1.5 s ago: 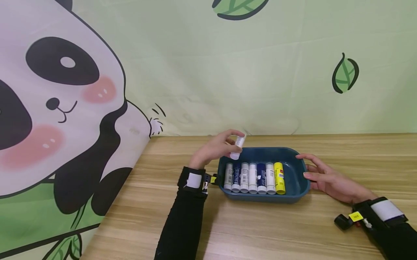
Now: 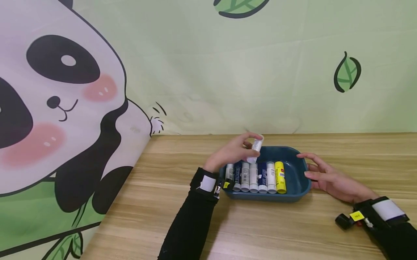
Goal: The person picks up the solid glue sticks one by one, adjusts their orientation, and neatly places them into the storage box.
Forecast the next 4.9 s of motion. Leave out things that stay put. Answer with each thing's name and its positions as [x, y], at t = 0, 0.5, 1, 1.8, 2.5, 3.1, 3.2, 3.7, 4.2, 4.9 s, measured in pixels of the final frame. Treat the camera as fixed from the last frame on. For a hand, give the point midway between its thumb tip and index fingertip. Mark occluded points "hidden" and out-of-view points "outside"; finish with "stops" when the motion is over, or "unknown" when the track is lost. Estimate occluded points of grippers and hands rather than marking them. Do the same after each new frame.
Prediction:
white glue stick: [255, 149] [263, 152] [271, 155] [287, 167] [291, 178] [291, 183] stops
left hand: [254, 145] [262, 147] [270, 151] [285, 164] [289, 168] [288, 171] stops

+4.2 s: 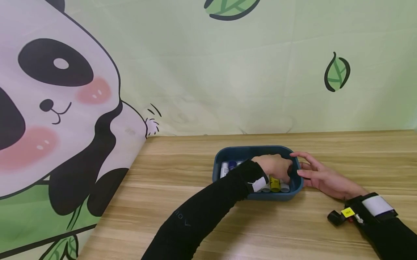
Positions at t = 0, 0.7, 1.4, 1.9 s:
left hand: [281, 173] [282, 173] [278, 165] unknown

